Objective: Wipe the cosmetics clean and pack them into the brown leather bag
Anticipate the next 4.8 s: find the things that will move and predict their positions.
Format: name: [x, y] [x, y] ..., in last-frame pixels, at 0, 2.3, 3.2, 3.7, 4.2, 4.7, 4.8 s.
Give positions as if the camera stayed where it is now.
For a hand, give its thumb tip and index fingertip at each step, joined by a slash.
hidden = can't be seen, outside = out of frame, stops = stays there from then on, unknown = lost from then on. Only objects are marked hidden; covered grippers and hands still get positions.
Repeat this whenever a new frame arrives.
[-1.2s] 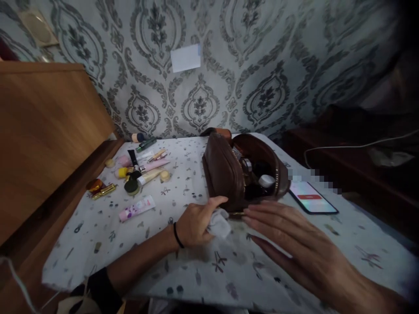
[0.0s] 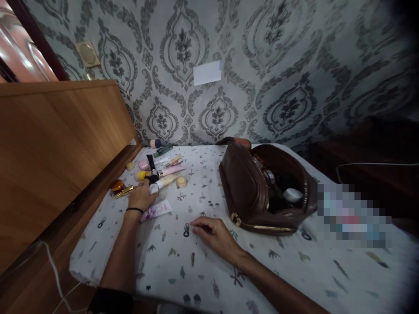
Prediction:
white wipe: [154, 188] hidden [203, 222] [195, 218] [199, 221] [195, 222] [194, 222]
small bottle with yellow cap: [143, 175] hidden [212, 212] [205, 208] [207, 207] [206, 211] [205, 213]
right hand: [193, 227]/[189, 228] [198, 222]/[193, 217] [213, 202]/[202, 216] [206, 214]/[200, 207] [202, 217]/[202, 199] [201, 218]/[205, 211] [201, 220]/[204, 212]

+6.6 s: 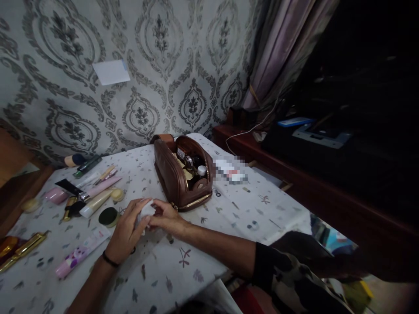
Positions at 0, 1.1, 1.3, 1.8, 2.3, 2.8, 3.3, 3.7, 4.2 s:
white wipe: [147, 212] [138, 215] [139, 213] [137, 220] [135, 209] stops
left hand: [147, 214]/[152, 201] [139, 207]/[135, 219] [140, 206]/[136, 218] [145, 206]/[143, 211] [139, 205]/[136, 212] [146, 208]/[143, 211] [144, 206]/[140, 213] [146, 208]/[143, 211] [144, 207]/[143, 209]
right hand: [140, 223]/[145, 209] [136, 236]/[145, 215] [136, 234]/[146, 215] [137, 233]/[144, 211] [137, 231]/[141, 210] [135, 234]/[142, 216] [135, 231]/[145, 216] stops

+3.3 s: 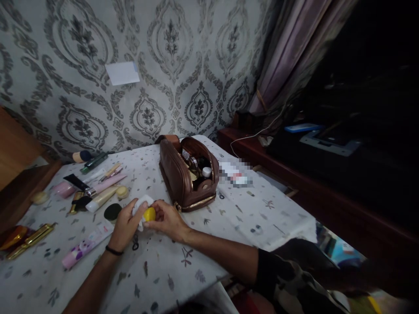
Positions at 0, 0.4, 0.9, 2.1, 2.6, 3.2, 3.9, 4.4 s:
white wipe: [142, 208] [143, 208] [142, 207] [137, 203] [146, 209] [134, 216] hidden hidden
small bottle with yellow cap: [149, 215] [148, 215] [149, 214] [146, 212] [150, 217] [148, 211] [201, 161] [200, 173]
left hand: [149, 204]/[145, 210] [150, 205]/[147, 209] [149, 204]/[148, 207] [142, 200]/[145, 203] [152, 206]/[146, 214] [135, 196]/[145, 209] [202, 213]/[203, 193] [199, 216]/[202, 193]
right hand: [140, 228]/[149, 213] [144, 228]/[147, 209] [142, 227]/[146, 209] [145, 225]/[146, 206] [144, 230]/[146, 214] [147, 223]/[148, 203] [203, 167]/[202, 154] [200, 180]/[197, 173]

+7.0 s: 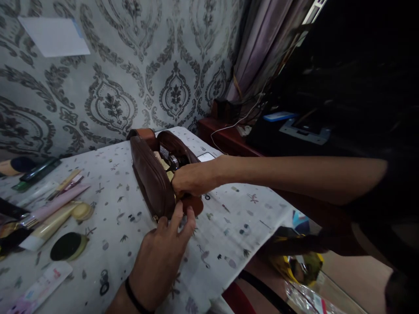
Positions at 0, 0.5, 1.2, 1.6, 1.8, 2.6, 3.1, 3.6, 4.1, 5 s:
left hand: [164, 239]/[189, 209] [164, 237]/[190, 210] [169, 233]/[192, 211] [170, 233]/[191, 210] [171, 233]/[191, 211] [172, 232]/[190, 210] [170, 232]/[190, 210] [167, 233]/[190, 209] [169, 234]/[190, 210] [171, 232]/[189, 212]
right hand: [186, 192]/[189, 198] [184, 194]/[176, 196] [183, 192]/[175, 194] [178, 193]/[169, 194] [178, 193]/[171, 194] [174, 197]/[171, 197] unknown

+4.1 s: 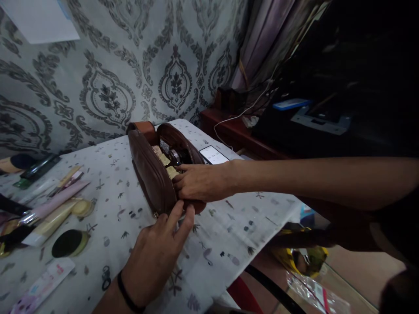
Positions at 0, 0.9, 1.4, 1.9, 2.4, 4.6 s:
white wipe: hidden hidden [182, 204] hidden hidden [172, 196]
brown leather bag: [166, 171] [165, 170] [170, 171] [174, 172] [169, 173] [169, 177]
left hand: [170, 232]/[191, 208] [171, 230]/[191, 209] [169, 206]/[186, 190] unknown
right hand: [186, 206]/[191, 202] [189, 191]/[188, 192] [192, 177]/[184, 184] [191, 176]/[197, 148] [192, 176]/[195, 155] [194, 177]/[193, 161]

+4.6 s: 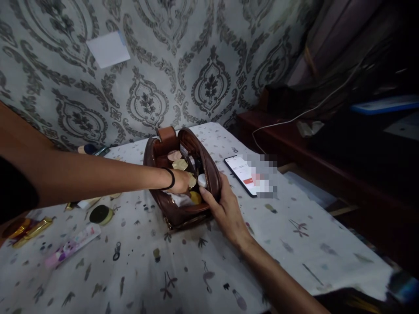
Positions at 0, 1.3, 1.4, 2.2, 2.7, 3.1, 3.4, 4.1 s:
white wipe: [181, 200] [184, 216] [174, 232] hidden hidden [105, 225] [110, 222] [78, 220]
left hand: [189, 196]/[184, 196] [179, 193]/[197, 184] [173, 200]/[191, 188] [153, 240]/[153, 221] [127, 221]/[130, 224] [109, 216]/[105, 232] [112, 217]/[106, 232] [85, 214]/[89, 211]
right hand: [202, 185]/[207, 169] [211, 191]/[219, 167] [210, 196]/[215, 175] [205, 224]/[195, 210] [129, 245]/[129, 250] [114, 232]/[115, 233] [113, 236]/[115, 236] [113, 249]/[109, 256]

